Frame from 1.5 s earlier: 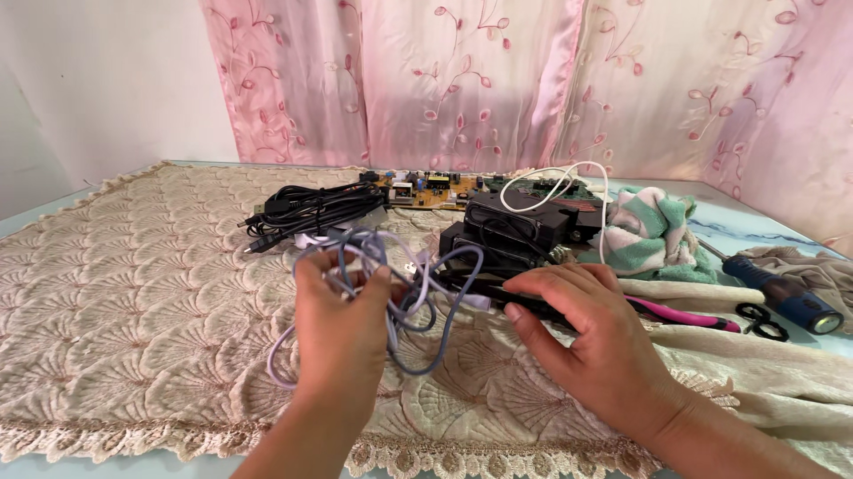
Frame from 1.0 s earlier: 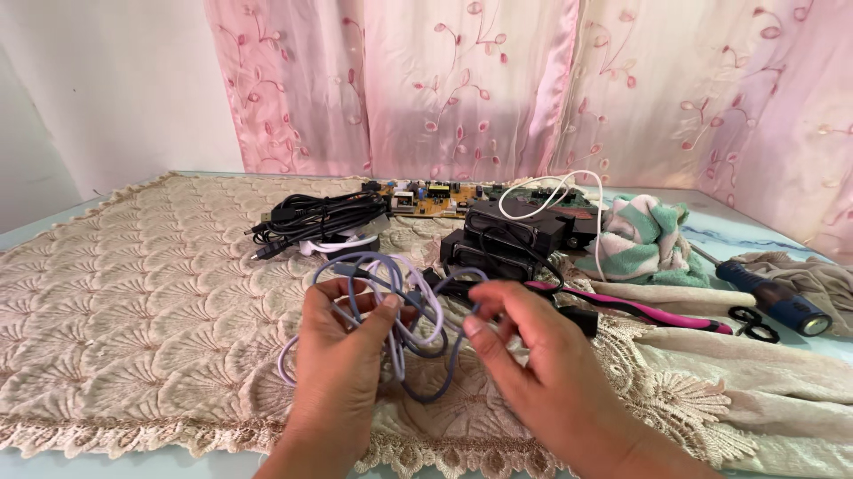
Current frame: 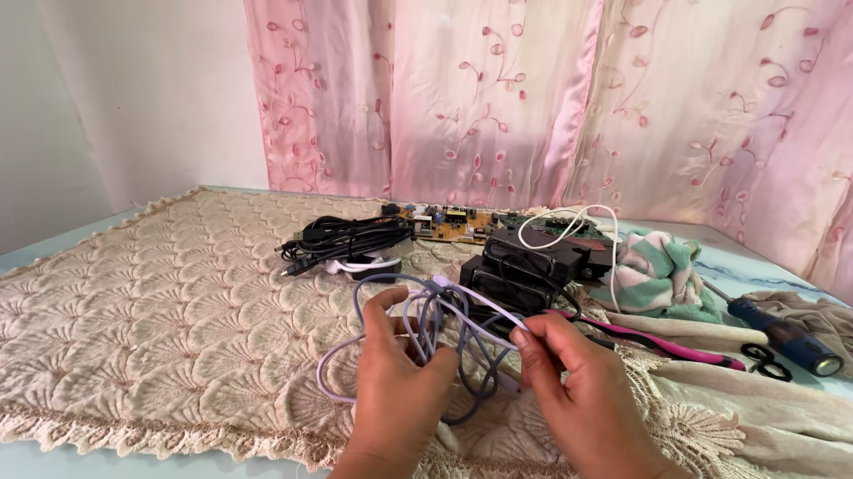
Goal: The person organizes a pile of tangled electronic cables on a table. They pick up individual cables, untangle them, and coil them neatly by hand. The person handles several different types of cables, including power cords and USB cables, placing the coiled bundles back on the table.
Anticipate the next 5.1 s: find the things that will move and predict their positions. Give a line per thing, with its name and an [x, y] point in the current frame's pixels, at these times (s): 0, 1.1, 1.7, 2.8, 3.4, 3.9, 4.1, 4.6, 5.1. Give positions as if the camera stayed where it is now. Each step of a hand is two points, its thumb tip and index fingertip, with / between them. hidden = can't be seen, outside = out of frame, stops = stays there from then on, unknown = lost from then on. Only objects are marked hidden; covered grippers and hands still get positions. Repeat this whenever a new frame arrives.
blue-gray USB cable: [446, 333] [495, 336] [476, 351] [454, 248] [494, 324] [493, 312] [487, 307] [463, 305] [440, 309]
lavender USB cable: [433, 313] [510, 275] [499, 281] [506, 287] [477, 330] [482, 254] [483, 250] [453, 267] [402, 337]
left hand: [451, 345]/[407, 287] [441, 278]/[433, 259] [449, 299]/[445, 306] [422, 214]/[430, 214] [487, 273]/[496, 272] [465, 313]/[469, 272] [449, 305]/[457, 257] [397, 260]/[410, 248] [372, 300]/[348, 277]
right hand: [519, 341]/[522, 341] [624, 244]/[590, 252] [634, 248]/[601, 256] [619, 244]/[601, 250] [542, 233]/[529, 241] [565, 248]/[567, 216] [569, 240]/[570, 211] [582, 249]/[573, 216] [608, 227]/[598, 229]

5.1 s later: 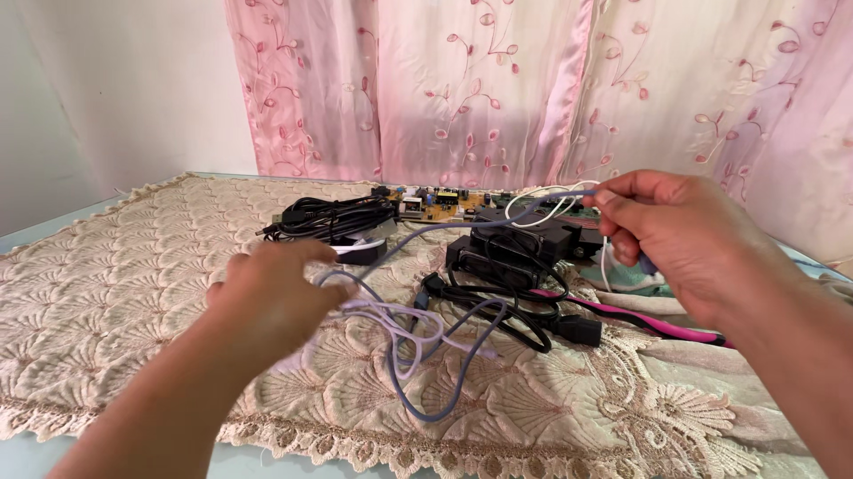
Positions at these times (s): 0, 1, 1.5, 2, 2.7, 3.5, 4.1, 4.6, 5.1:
blue-gray USB cable: [426, 293] [482, 252] [474, 258] [477, 264] [472, 297] [443, 215] [454, 260] [469, 239] [460, 248]
lavender USB cable: [386, 323] [423, 365] [423, 365] [423, 365] [423, 365] [475, 318] [514, 300] [506, 306] [513, 334]
left hand: [354, 286]/[329, 263] [486, 233]/[479, 187] [480, 175]/[505, 182] [490, 205]/[518, 236] [494, 195]/[521, 223] [343, 83]/[372, 86] [387, 176]/[409, 186] [466, 144]/[489, 172] [472, 172]/[490, 220]
right hand: [599, 201]/[590, 204] [527, 189]/[503, 204] [498, 210]/[483, 246] [519, 182]/[497, 200] [531, 165]/[499, 193] [503, 205]/[500, 221] [535, 128]/[530, 147] [491, 128]/[484, 142] [489, 128]/[485, 138]

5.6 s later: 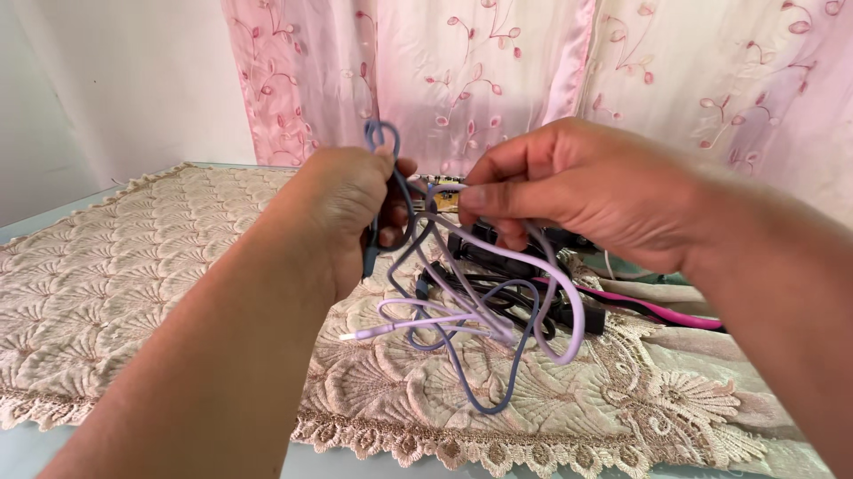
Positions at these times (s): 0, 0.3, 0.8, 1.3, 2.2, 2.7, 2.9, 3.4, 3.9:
blue-gray USB cable: [420, 246] [403, 244] [350, 211] [321, 217] [370, 278] [364, 281] [365, 267] [400, 293] [406, 254]
lavender USB cable: [500, 293] [490, 297] [492, 192] [523, 198] [490, 279] [552, 258] [566, 257] [534, 253] [490, 261]
left hand: [388, 148]/[411, 172] [359, 152]/[385, 169] [254, 212]/[274, 209] [143, 256]/[174, 246] [323, 191]/[334, 205] [227, 222]/[241, 254] [198, 218]/[204, 247] [344, 208]/[359, 229] [407, 186]/[429, 215]
right hand: [467, 200]/[460, 220] [478, 276]/[493, 271] [576, 175]/[574, 185] [640, 193]/[651, 209] [485, 281]/[464, 255] [573, 177]/[565, 182] [609, 170]/[596, 172] [585, 159]/[575, 162] [533, 190]/[528, 181]

